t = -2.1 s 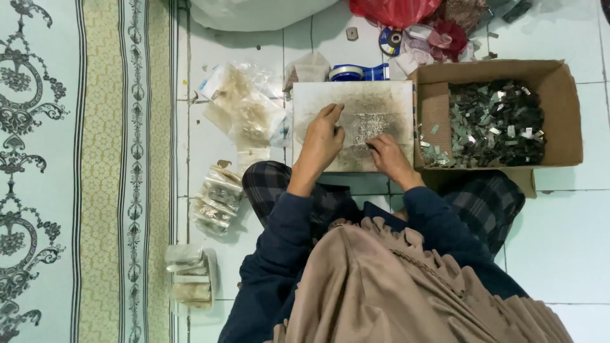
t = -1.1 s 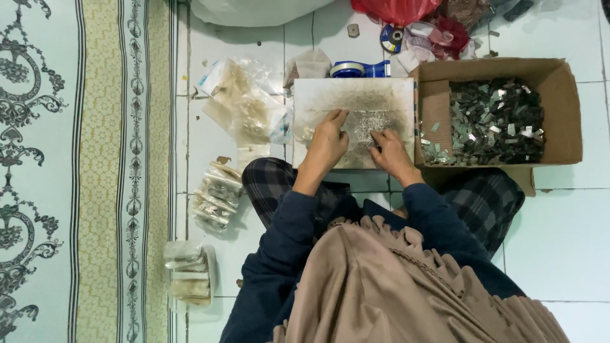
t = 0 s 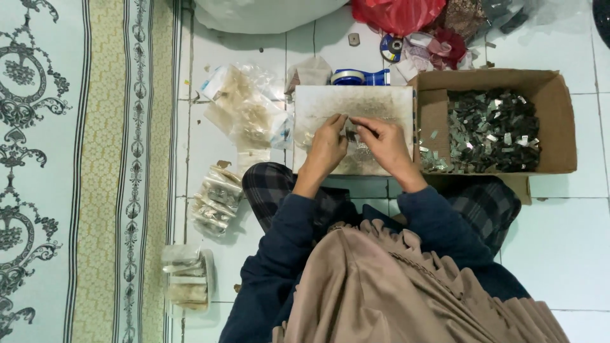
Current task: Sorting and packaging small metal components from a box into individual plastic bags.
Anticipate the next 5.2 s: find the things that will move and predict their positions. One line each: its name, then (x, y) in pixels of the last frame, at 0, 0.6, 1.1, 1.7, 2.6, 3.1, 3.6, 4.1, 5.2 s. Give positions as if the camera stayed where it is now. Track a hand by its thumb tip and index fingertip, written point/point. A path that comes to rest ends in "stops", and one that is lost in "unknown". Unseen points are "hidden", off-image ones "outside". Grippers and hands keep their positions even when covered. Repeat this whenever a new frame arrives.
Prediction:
clear plastic bag of metal pieces: (356, 132) (343, 108) (342, 118) (367, 111) (382, 108) (362, 111) (354, 78) (361, 129) (355, 140)
left hand: (343, 137)/(345, 113) (337, 100)/(321, 65) (314, 118)/(298, 87) (355, 154)/(367, 134) (375, 158)/(372, 161) (369, 158)/(366, 149) (333, 159)/(328, 147) (332, 158)/(332, 137) (353, 164)/(348, 141)
right hand: (360, 128)/(351, 118) (348, 111)/(345, 113) (363, 113)/(358, 114) (377, 72)/(368, 74) (395, 71)/(398, 75) (383, 90)/(383, 85) (371, 75)/(366, 71) (381, 153)/(378, 147) (366, 150)/(377, 132)

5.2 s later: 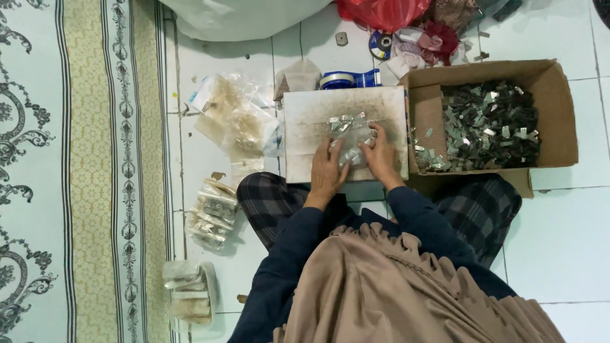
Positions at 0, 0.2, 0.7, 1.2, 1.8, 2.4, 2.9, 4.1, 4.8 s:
left hand: (349, 161)/(342, 139) (348, 167)/(350, 152) (348, 160)/(348, 157) (341, 150)/(345, 146) (340, 150)/(342, 144) (345, 150)/(343, 147) (342, 144)/(346, 143) stops
right hand: (361, 146)/(371, 127) (359, 144)/(365, 136) (362, 158)/(359, 156) (364, 147)/(367, 144) (364, 147)/(368, 143) (367, 148)/(372, 147) (372, 132)/(377, 128) (373, 78)/(374, 78) (393, 79)/(391, 69)

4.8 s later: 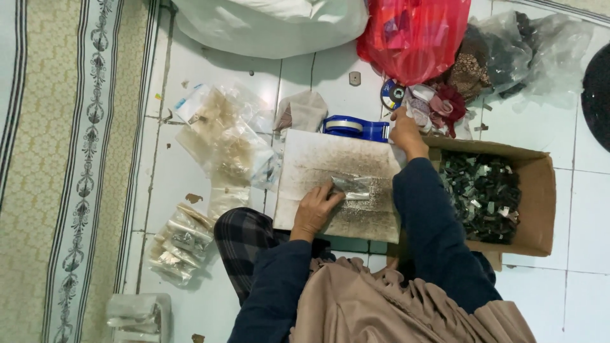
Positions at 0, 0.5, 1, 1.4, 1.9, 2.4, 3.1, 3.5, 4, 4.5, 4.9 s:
clear plastic bag of metal pieces: (352, 188) (353, 189) (351, 187) (349, 186) (338, 189) (341, 193) (269, 219) (185, 246) (190, 223) stops
left hand: (337, 193)/(340, 194) (338, 193)/(341, 195) (336, 191)/(339, 192) (335, 190)/(337, 192) (336, 196)/(337, 196) (334, 203)/(330, 199) (261, 220)/(258, 215) (174, 273)/(153, 264) (214, 232)/(207, 220) (286, 127)/(285, 125) (289, 105)/(286, 113)
right hand: (394, 131)/(394, 119) (396, 127)/(396, 117) (401, 124)/(403, 114) (379, 157)/(379, 137) (351, 186)/(340, 179) (351, 191)/(352, 168) (278, 217)/(279, 214) (198, 241)/(203, 231) (268, 195)/(264, 187) (334, 180)/(334, 167) (333, 183)/(333, 170)

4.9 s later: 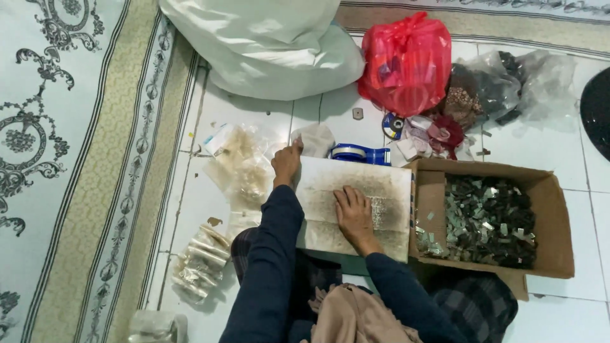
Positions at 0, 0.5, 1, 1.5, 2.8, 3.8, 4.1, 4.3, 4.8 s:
small beige-brown cloth: (313, 141) (333, 180) (330, 214) (326, 211) (300, 175) (288, 134) stops
left hand: (296, 141)/(296, 150) (318, 200)/(329, 185) (336, 219)/(325, 207) (322, 212)/(314, 198) (297, 168)/(299, 156) (353, 157)/(359, 150) (406, 228)/(406, 229) (389, 240)/(390, 235) (389, 237)/(388, 242)
right hand: (335, 203)/(334, 191) (340, 204)/(339, 196) (344, 236)/(339, 227) (348, 238)/(335, 222) (326, 253)/(329, 216) (433, 237)/(427, 229) (418, 240)/(416, 232) (411, 244)/(412, 244) (415, 246)/(411, 252)

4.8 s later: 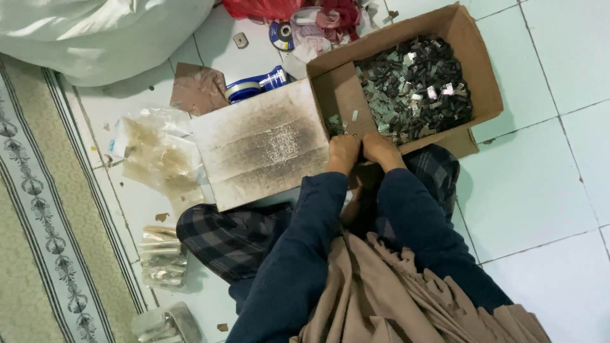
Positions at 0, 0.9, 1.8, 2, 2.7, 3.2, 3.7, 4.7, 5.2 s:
bunch of small metal plates: hidden (345, 135) (348, 139) (344, 139) (263, 154) (255, 155) stops
left hand: (347, 146)/(350, 151) (338, 137)/(335, 134) (341, 141)/(340, 137) (337, 142)/(336, 139) (266, 159)/(258, 161) (353, 141)/(353, 136) (349, 143)/(347, 147) (343, 132)/(338, 129) (334, 129)/(337, 121)
right hand: (370, 146)/(370, 153) (364, 141)/(364, 126) (374, 143)/(369, 136) (369, 142)/(364, 136) (279, 146)/(275, 142) (368, 137)/(368, 136) (364, 147)/(365, 145) (350, 133)/(349, 127) (349, 139)/(351, 135)

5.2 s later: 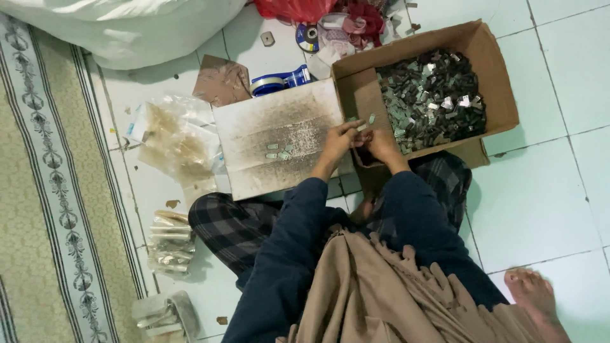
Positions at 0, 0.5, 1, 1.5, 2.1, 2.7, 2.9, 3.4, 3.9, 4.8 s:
bunch of small metal plates: (361, 127) (371, 135) (373, 143) (294, 142) (283, 149) stops
bunch of small metal plates: hidden hidden hidden hidden hidden hidden hidden (375, 124) (366, 120) (361, 123)
left hand: (356, 129)/(359, 121) (362, 137)/(368, 127) (366, 145)/(367, 137) (286, 147)/(289, 139) (366, 135)/(371, 137) (361, 145)/(363, 145) (361, 136)/(364, 138) (371, 122)/(370, 122) (362, 121)/(366, 120) (357, 121)/(360, 116)
right hand: (367, 142)/(369, 139) (383, 135)/(380, 125) (380, 138)/(379, 130) (304, 148)/(297, 139) (381, 126)/(381, 125) (379, 134)/(378, 142) (379, 135)/(377, 135) (383, 122)/(383, 115) (383, 120)/(382, 114) (372, 129)/(373, 126)

